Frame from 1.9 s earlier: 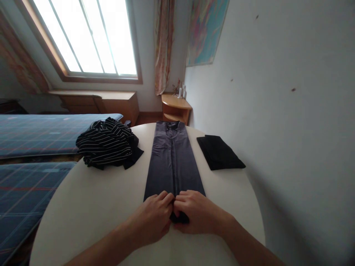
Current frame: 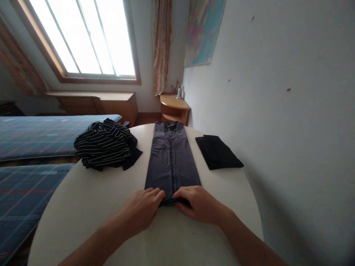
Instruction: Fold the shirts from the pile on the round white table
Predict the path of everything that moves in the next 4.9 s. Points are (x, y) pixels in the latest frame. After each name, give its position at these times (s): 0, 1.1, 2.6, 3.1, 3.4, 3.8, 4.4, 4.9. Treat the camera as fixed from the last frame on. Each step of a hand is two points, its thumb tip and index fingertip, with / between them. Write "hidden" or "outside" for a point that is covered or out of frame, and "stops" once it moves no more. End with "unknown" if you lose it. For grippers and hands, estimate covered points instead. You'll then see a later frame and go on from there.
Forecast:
dark gray polo shirt: (172, 163) (173, 169) (172, 193) (173, 195) (174, 202) (173, 200) (173, 207) (175, 210)
left hand: (152, 206)/(162, 205) (151, 178)/(159, 175) (153, 182)/(157, 180) (153, 184)/(156, 177) (152, 188)/(155, 185) (152, 171)/(154, 168) (152, 178)/(152, 176) (152, 178)/(153, 176)
right hand: (180, 206)/(172, 200) (193, 180)/(187, 178) (189, 178)/(186, 176) (186, 180)/(183, 175) (190, 187)/(184, 182) (186, 170)/(182, 166) (190, 179)/(187, 174) (191, 188)/(186, 178)

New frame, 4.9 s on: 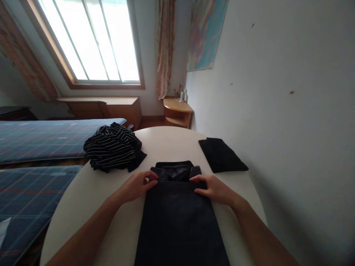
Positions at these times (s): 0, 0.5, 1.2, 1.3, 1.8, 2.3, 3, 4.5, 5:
left hand: (156, 180)/(157, 179) (150, 169)/(153, 168) (149, 165)/(152, 165) (149, 164)/(152, 163) (152, 165)/(153, 165) (169, 186)/(171, 176) (158, 186)/(159, 179) (156, 186)/(158, 184) (159, 189)/(168, 182)
right hand: (195, 190)/(189, 181) (193, 185)/(190, 181) (192, 186)/(189, 181) (193, 184)/(189, 180) (200, 168)/(199, 168) (198, 167)/(197, 168) (193, 184)/(193, 178) (196, 188)/(193, 186) (197, 193)/(186, 188)

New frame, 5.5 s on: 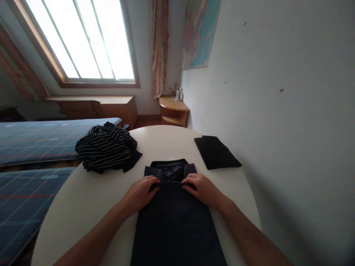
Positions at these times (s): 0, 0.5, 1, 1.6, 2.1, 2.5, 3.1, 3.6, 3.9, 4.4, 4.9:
dark gray polo shirt: (174, 211) (174, 209) (174, 202) (174, 205) (174, 206) (171, 206) (169, 206) (170, 205) (170, 205) (172, 196) (174, 186)
left hand: (157, 188)/(160, 187) (151, 183)/(154, 183) (156, 157)/(158, 155) (153, 160)/(153, 157) (170, 181)/(167, 166) (162, 172)/(158, 160) (158, 166)/(159, 158) (157, 162)/(159, 156) (157, 165)/(160, 155) (168, 175)/(166, 163) (170, 182)/(173, 166)
right hand: (183, 187)/(181, 186) (190, 183)/(189, 181) (186, 157)/(185, 155) (188, 160)/(185, 155) (172, 178)/(168, 168) (175, 171)/(177, 163) (192, 164)/(193, 162) (193, 159)/(191, 159) (191, 161)/(187, 160) (174, 172)/(175, 160) (179, 167)/(188, 161)

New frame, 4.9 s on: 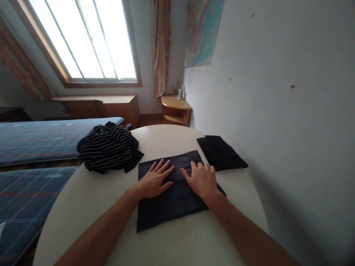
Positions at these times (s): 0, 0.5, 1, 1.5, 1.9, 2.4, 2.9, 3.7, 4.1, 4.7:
dark gray polo shirt: (176, 188) (173, 186) (177, 177) (176, 176) (171, 167) (171, 166) (170, 167) (171, 169) (172, 177) (175, 182)
left hand: (172, 183)/(175, 167) (163, 169)/(162, 159) (187, 197)/(188, 178) (185, 201)/(194, 191) (175, 185)/(184, 180) (175, 184)/(183, 179) (174, 186)/(182, 186) (176, 199)/(177, 198) (185, 208)/(188, 208) (179, 193)/(177, 171)
right hand: (181, 168)/(191, 162) (179, 170)/(185, 158) (185, 163)/(191, 154) (192, 164)/(191, 158) (195, 162)/(192, 160) (196, 192)/(193, 179) (197, 191)/(196, 189) (184, 175)/(183, 171) (185, 188)/(179, 174) (198, 164)/(201, 164)

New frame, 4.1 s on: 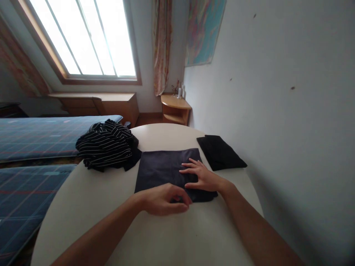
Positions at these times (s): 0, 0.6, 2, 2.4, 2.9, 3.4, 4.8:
dark gray polo shirt: (173, 175) (176, 181) (176, 190) (175, 190) (178, 185) (170, 187) (175, 174)
left hand: (186, 206)/(190, 206) (180, 191)/(178, 170) (186, 204)/(181, 173) (188, 212)/(188, 183) (159, 180)/(161, 168) (142, 165)/(144, 161) (148, 169)/(148, 161)
right hand: (186, 187)/(180, 173) (199, 163)/(202, 163) (200, 161)/(194, 160) (200, 160)/(194, 160) (198, 151)/(193, 150) (169, 155)/(165, 155) (180, 186)/(169, 184)

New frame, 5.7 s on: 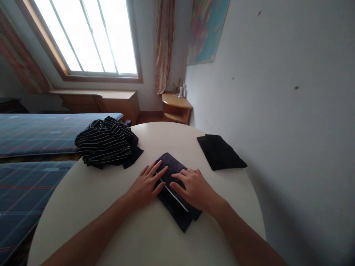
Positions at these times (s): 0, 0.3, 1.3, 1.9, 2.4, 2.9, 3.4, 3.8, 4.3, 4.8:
dark gray polo shirt: (174, 188) (175, 190) (176, 188) (176, 188) (185, 193) (190, 188) (206, 164) (218, 141) (226, 151) (225, 151)
left hand: (163, 182)/(168, 167) (163, 185)/(166, 168) (182, 212)/(185, 209) (173, 197)/(177, 183) (170, 196)/(177, 174) (173, 189)/(175, 170) (170, 188)/(171, 170) unknown
right hand: (170, 184)/(170, 176) (170, 181)/(169, 167) (177, 174)/(177, 162) (177, 173)/(179, 162) (184, 169)/(189, 170) (193, 166)/(196, 164) (204, 145)/(205, 139) (214, 124)/(215, 118) (229, 140)/(231, 138) (219, 138)/(224, 138)

